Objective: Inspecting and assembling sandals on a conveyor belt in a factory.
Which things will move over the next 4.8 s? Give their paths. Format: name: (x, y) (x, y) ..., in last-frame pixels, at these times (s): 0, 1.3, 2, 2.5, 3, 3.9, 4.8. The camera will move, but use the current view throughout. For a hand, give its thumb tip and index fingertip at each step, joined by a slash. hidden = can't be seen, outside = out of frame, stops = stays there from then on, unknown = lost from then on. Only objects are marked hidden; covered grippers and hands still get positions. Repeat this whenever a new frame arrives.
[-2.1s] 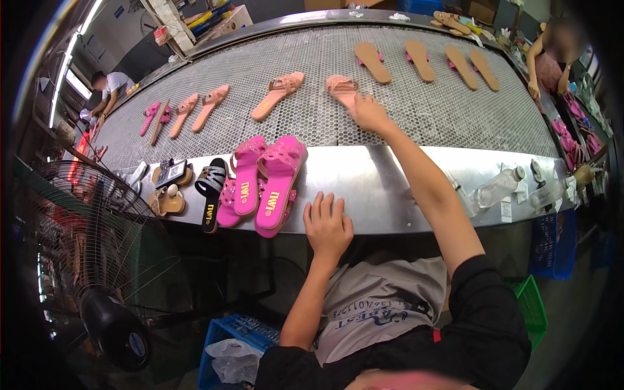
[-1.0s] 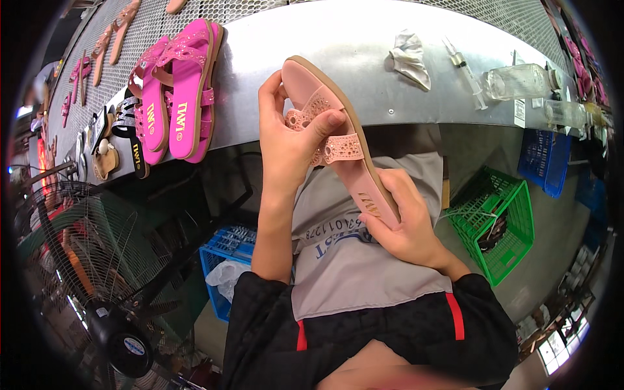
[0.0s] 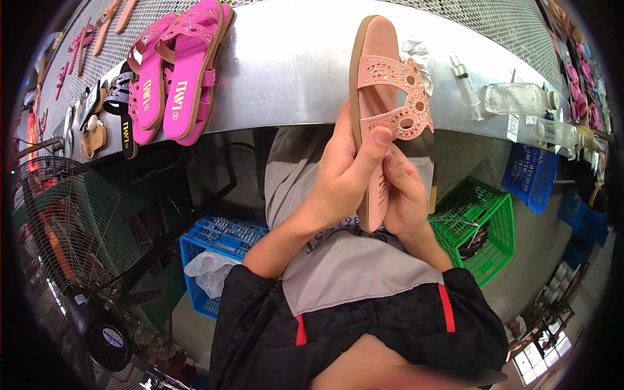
peach slide sandal: (382, 119) hidden outside stops
peach slide sandal: outside outside outside outside (318, 69) (352, 67) outside
left hand: (381, 130)/(378, 95) (326, 87)/(323, 68) (321, 91)/(321, 70) (320, 84)/(319, 65) (300, 45)/(268, 13) (274, 77)/(272, 51) (321, 92)/(312, 98)
right hand: (394, 154)/(368, 137) outside outside outside (353, 141)/(368, 114) (400, 138)/(371, 86) outside

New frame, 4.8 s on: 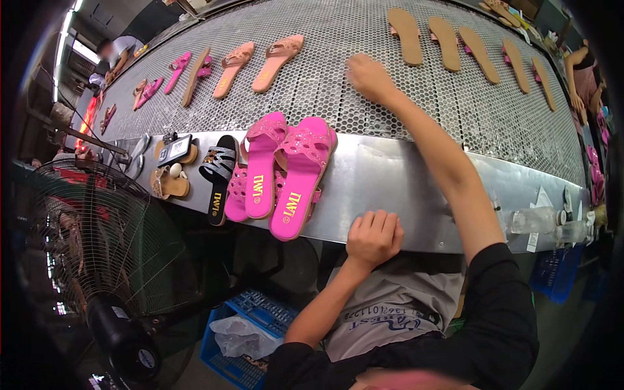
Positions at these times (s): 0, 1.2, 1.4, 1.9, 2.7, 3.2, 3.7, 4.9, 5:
peach slide sandal: (278, 62) (304, 66) (303, 67) (298, 72) (399, 142) (410, 266) (413, 262) (413, 22) (417, 22)
left hand: (396, 221)/(389, 225) (401, 213)/(395, 218) (397, 213)/(392, 217) (396, 213)/(390, 219) (380, 193)/(362, 165) (409, 235)/(372, 193) (420, 254)/(383, 208) (380, 216)/(374, 198) (383, 214)/(376, 197)
right hand: (349, 75)/(349, 70) (316, 92)/(310, 77) (306, 100)/(305, 90) (310, 98)/(314, 84) (424, 185)/(424, 161) (408, 306)/(411, 277) (404, 299)/(404, 279) (406, 59)/(410, 51) (407, 55)/(414, 44)

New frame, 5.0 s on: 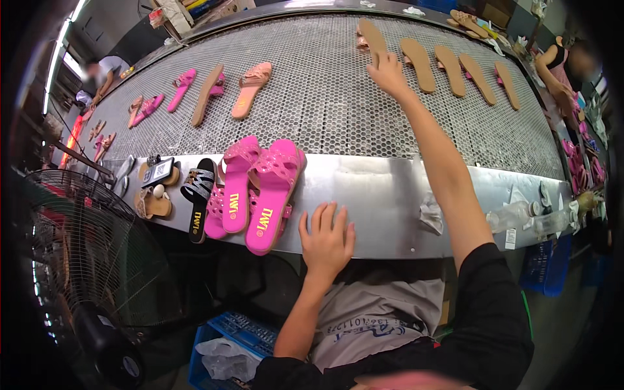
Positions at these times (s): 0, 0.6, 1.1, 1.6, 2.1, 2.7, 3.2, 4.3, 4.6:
peach slide sandal: (372, 42) (403, 60) stops
peach slide sandal: (251, 90) (251, 90) (259, 96) (303, 120) (359, 255) (366, 273) (382, 272) (361, 57) (371, 64)
left hand: (346, 229)/(339, 213) (340, 234)/(336, 213) (338, 232)/(336, 212) (338, 225)/(336, 208) (327, 192)/(330, 171) (331, 214)/(350, 194) (384, 254)/(367, 206) (360, 227)/(349, 210) (364, 230)/(349, 210)
right hand: (364, 75)/(372, 64) (269, 118)/(263, 106) (260, 127)/(265, 119) (304, 130)/(317, 112) (363, 262)/(364, 227) (379, 297)/(386, 265) (379, 307)/(380, 276) (355, 89)/(361, 77) (280, 103)/(279, 95)

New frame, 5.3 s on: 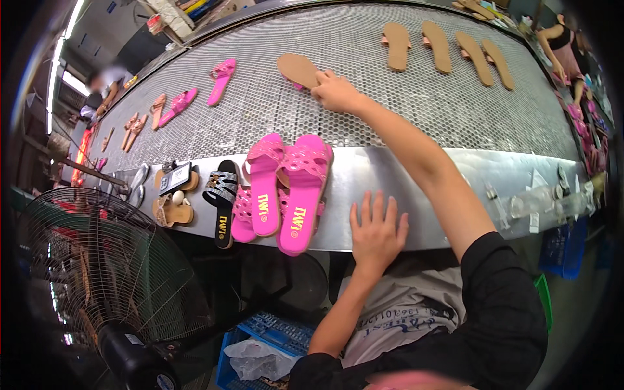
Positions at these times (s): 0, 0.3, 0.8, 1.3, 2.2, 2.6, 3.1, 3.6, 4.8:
hot pink slide sandal: (303, 73) (390, 116) (420, 231) (431, 221) (388, 31) (376, 39) (390, 46) stops
hot pink slide sandal: (221, 81) (221, 81) (221, 81) (221, 81) (221, 81) (221, 81) (221, 81) (248, 71) (314, 33)
left hand: (402, 217)/(391, 202) (391, 208)/(374, 186) (423, 211)/(394, 176) (438, 235)/(414, 188) (387, 214)/(378, 197) (388, 214)/(379, 198) (384, 174)/(377, 164) (242, 99)/(237, 91) (293, 68)/(281, 59)
right hand: (319, 102)/(316, 96) (412, 146)/(409, 120) (430, 281)/(443, 252) (450, 245)/(445, 228) (400, 65)/(406, 38) (377, 72)/(381, 56) (388, 88)/(395, 74) (392, 89)/(398, 76) (382, 110)/(382, 93)

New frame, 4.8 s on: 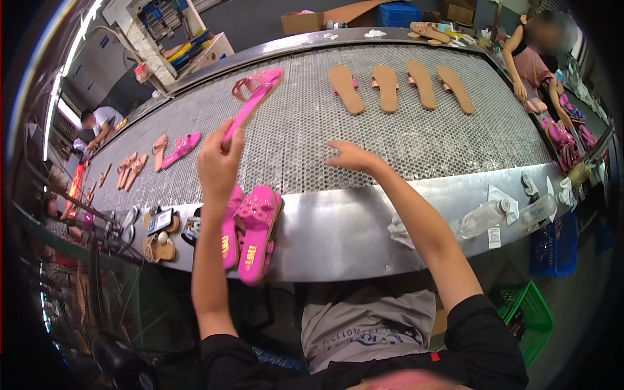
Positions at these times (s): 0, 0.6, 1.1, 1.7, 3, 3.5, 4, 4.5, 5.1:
hot pink slide sandal: (253, 101) (361, 269) (362, 286) (359, 290) (353, 258) (359, 293) (406, 300) (424, 309) (425, 309)
left hand: (238, 133)/(231, 124) (353, 246)/(328, 203) (366, 260)/(346, 225) (319, 226)/(350, 213) (326, 202)/(338, 196) (268, 245)/(279, 264) (403, 288)/(400, 285) (419, 294)/(416, 301) (417, 288)/(415, 300)
right hand: (327, 156)/(330, 139) (364, 303)/(370, 262) (365, 320)/(368, 285) (378, 289)/(359, 305) (382, 250)/(335, 249) (407, 302)/(407, 263) (413, 265)/(408, 264) (421, 282)/(422, 281) (425, 277)/(422, 277)

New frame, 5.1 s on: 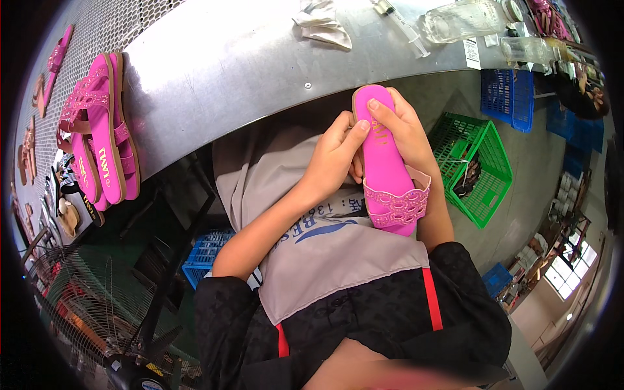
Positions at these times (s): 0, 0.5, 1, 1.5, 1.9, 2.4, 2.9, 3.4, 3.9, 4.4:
hot pink slide sandal: (386, 161) (383, 170) (387, 169) (364, 166) (348, 178) (335, 178) outside hidden hidden hidden
left hand: (364, 120)/(364, 139) (360, 128)/(371, 131) (370, 152)/(377, 144) (362, 151)/(370, 149) (352, 150)/(358, 150) (341, 140)/(352, 128) (181, 108)/(214, 96) (265, 104)/(261, 100) (253, 106)/(245, 102) (89, 16)/(80, 17)
right hand: (372, 102)/(367, 102) (368, 98)/(362, 99) (368, 97)/(363, 102) (369, 97)/(365, 103) (366, 97)/(362, 104) (372, 96)/(365, 92) outside outside outside outside

